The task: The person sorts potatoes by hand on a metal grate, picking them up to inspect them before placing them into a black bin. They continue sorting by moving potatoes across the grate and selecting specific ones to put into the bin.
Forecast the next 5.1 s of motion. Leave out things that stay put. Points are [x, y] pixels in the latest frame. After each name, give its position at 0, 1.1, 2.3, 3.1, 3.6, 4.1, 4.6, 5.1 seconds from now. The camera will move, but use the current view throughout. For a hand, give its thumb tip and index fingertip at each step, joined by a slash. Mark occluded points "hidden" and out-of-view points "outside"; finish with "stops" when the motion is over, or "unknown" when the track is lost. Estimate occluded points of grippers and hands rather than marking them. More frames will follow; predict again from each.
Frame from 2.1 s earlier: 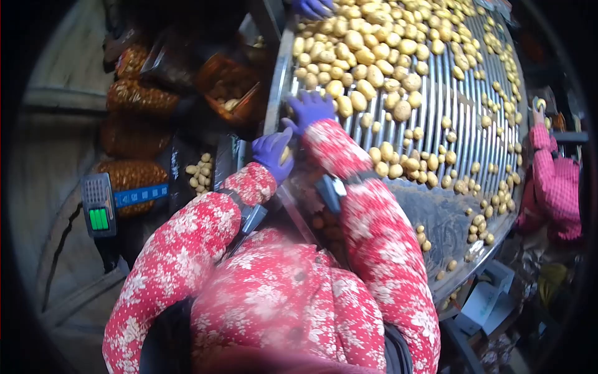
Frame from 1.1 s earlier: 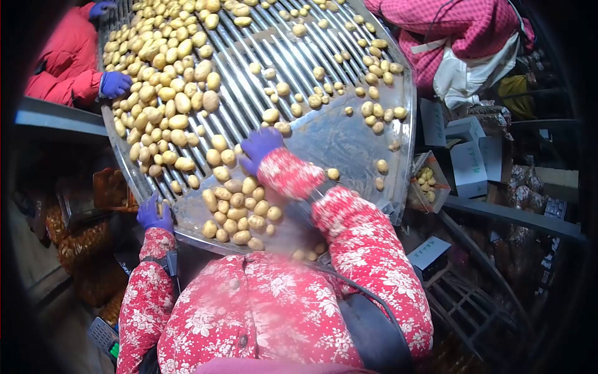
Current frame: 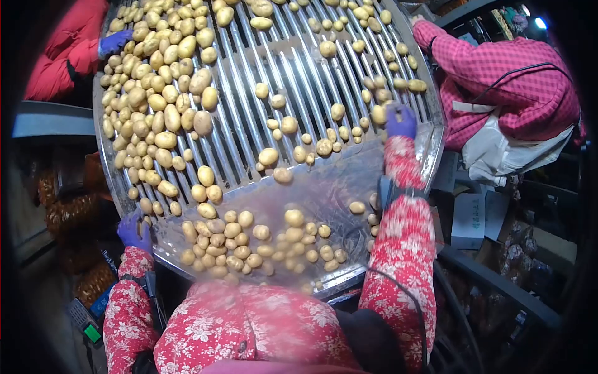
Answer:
handful of yellow potatoes: hidden hidden hidden [253, 297] [203, 279] [190, 278] [185, 274] [180, 281]
left hand: [145, 225]/[137, 211] [145, 224]/[137, 211] [147, 223]/[140, 210] [154, 221]/[152, 209] [196, 267]/[216, 259] [193, 264]/[211, 251] [178, 255]/[203, 258] [169, 261]/[189, 269]
right hand: [386, 106]/[389, 106] [312, 151]/[311, 140] [278, 219]/[277, 209] [247, 287]/[245, 288] [229, 270]/[230, 257] [285, 240]/[293, 231] [245, 262]/[256, 247] [290, 204]/[302, 186]

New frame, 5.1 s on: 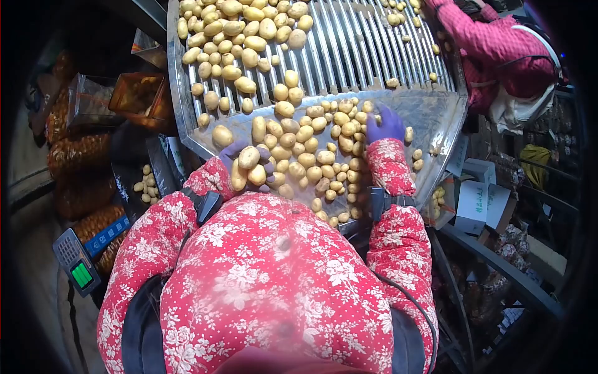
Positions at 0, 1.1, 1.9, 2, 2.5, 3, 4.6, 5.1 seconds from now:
handful of yellow potatoes: [248, 167] [250, 166] [251, 159] [251, 158] [250, 162] [244, 162] [119, 75] hidden
round yellow potato: hidden [335, 145] [329, 149] [330, 150] [347, 140] [299, 116] hidden hidden
left hand: [243, 140]/[266, 152] [238, 142]/[263, 149] [245, 134]/[267, 138] [247, 137]/[267, 139] [246, 137]/[270, 143] [239, 142]/[269, 139] [136, 90]/[117, 85] [243, 143]/[254, 126]
right hand: [365, 117]/[376, 104] [344, 132]/[334, 135] [361, 135]/[331, 129] [345, 143]/[334, 134] [352, 118]/[344, 114] [300, 115]/[294, 121] [272, 151]/[270, 142] [333, 189]/[332, 184]

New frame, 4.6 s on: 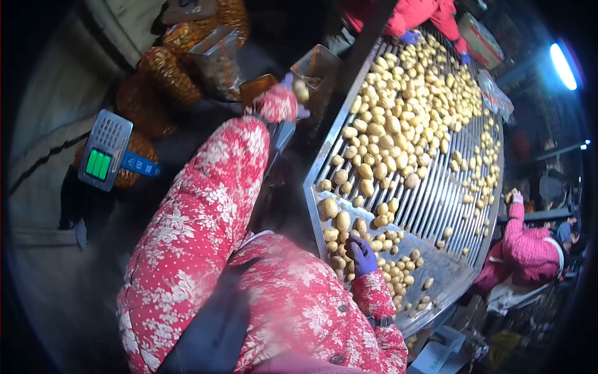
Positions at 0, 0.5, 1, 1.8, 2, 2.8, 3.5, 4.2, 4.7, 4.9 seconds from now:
handful of large yellow potatoes: hidden [340, 223] [326, 163] [317, 233] [315, 237] [309, 218] [308, 230] [276, 210] hidden hidden
pair of yellow potatoes: hidden hidden hidden hidden hidden hidden hidden hidden [318, 219] [266, 226]
left hand: [304, 117]/[291, 94] [334, 222]/[349, 217] [327, 155]/[338, 155] [341, 230]/[346, 223] [327, 229]/[332, 238] [319, 196]/[333, 220] [321, 221]/[336, 228] [280, 198]/[293, 199] [240, 184]/[262, 195] [265, 202]/[281, 212]
right hand: [352, 244]/[351, 235] [362, 293]/[362, 289] [355, 254]/[360, 246] [334, 227]/[338, 219] [342, 247]/[349, 236] [339, 261]/[346, 259] [339, 240]/[348, 234] [322, 234]/[321, 227] [312, 224]/[318, 208] [286, 234]/[286, 212]

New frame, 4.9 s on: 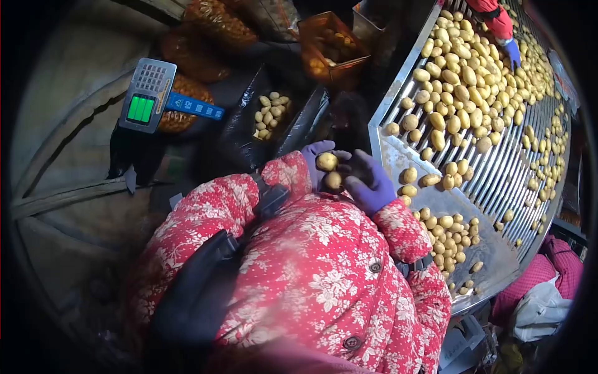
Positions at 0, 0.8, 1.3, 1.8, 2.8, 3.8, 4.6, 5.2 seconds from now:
handful of oval yellow potatoes: hidden hidden hidden hidden [435, 251] [402, 201] [402, 214] [403, 217]
left hand: [331, 143]/[348, 156] [380, 148]/[384, 139] [411, 196]/[420, 175] [403, 215]/[414, 203] [418, 203]/[417, 215] [419, 186]/[420, 206] [423, 204]/[422, 216] [424, 210]/[423, 221]
right hand: [352, 182]/[355, 156] [409, 268]/[414, 263] [433, 266]/[444, 261] [395, 267]/[405, 258] [425, 253]/[436, 249] [407, 256]/[421, 248] [436, 264]/[450, 266] [441, 268]/[455, 263]

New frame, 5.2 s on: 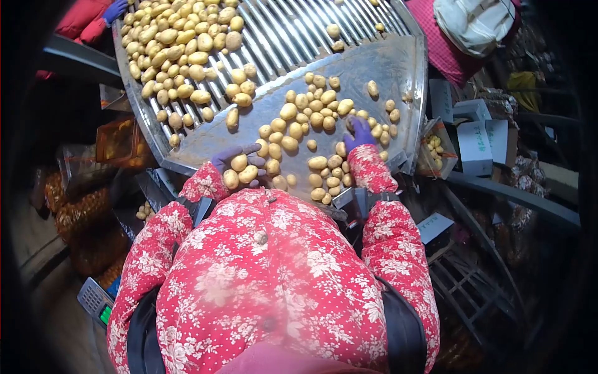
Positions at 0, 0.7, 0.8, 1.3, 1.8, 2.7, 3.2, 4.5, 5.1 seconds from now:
handful of oval yellow potatoes: [239, 172] [239, 176] [238, 174] [240, 170] [243, 169] [245, 171] [244, 170] [228, 160] [230, 163]
left hand: [239, 148]/[260, 147] [241, 147]/[258, 138] [238, 149]/[258, 139] [243, 148]/[262, 144] [250, 152]/[265, 141] [238, 143]/[259, 140] [243, 148]/[260, 144] [224, 145]/[242, 138] [224, 157]/[240, 143]
right hand: [344, 135]/[349, 117] [286, 120]/[285, 111] [278, 128]/[282, 114] [381, 106]/[398, 104] [392, 85]/[403, 82] [317, 113]/[318, 90] [357, 174]/[379, 160] [326, 183]/[325, 172] [299, 163]/[299, 144]

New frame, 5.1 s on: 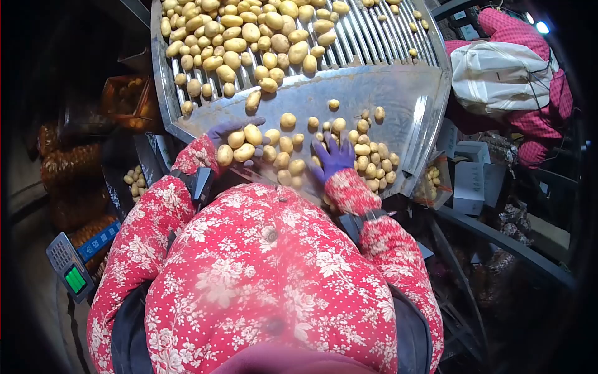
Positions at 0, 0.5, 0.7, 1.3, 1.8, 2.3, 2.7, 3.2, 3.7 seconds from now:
handful of oval yellow potatoes: [239, 145] [239, 146] [244, 149] [157, 206] [143, 229] [126, 218] [128, 210] stops
left hand: [241, 135]/[259, 126] [242, 124]/[261, 124] [245, 122]/[264, 119] [125, 205]/[138, 187] [118, 238]/[120, 224] [105, 229]/[113, 222] [112, 223]/[117, 218] unknown
right hand: [312, 163]/[316, 143] [360, 115]/[366, 109] [365, 115]/[367, 111] [174, 165]/[171, 166] [169, 128]/[160, 123] [154, 152]/[150, 150] [169, 151]/[163, 147] [196, 173]/[188, 169] [197, 185]/[190, 176]

